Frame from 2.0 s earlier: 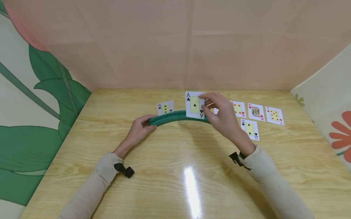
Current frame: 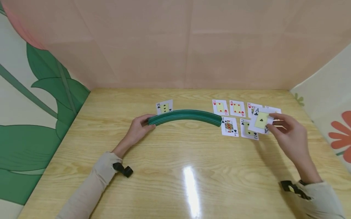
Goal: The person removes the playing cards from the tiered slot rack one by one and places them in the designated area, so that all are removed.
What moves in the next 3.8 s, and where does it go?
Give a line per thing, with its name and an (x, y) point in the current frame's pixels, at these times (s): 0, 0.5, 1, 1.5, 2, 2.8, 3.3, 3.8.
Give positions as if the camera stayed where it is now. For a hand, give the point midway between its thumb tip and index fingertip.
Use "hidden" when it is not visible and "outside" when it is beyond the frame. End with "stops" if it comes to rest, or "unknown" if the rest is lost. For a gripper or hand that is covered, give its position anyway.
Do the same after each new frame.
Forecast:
ace of clubs playing card: (261, 120) (269, 123) (269, 128) (269, 132) stops
right hand: (276, 122) (285, 123) (282, 129) (279, 134) (278, 135) (277, 136) (273, 126) (256, 117)

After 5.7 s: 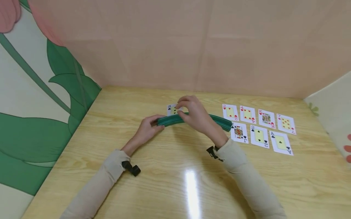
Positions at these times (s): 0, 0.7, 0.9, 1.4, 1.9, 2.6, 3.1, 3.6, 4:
three of spades playing card: (175, 112) (175, 112) (176, 108) (179, 103) (183, 99) (189, 99) (196, 109) (204, 114) (213, 118)
right hand: (183, 111) (183, 114) (184, 111) (188, 105) (192, 99) (197, 95) (206, 104) (213, 109) (224, 113)

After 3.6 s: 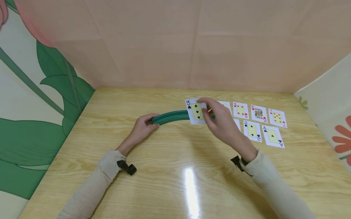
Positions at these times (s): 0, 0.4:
three of spades playing card: (197, 111) (206, 115)
right hand: (206, 106) (217, 109)

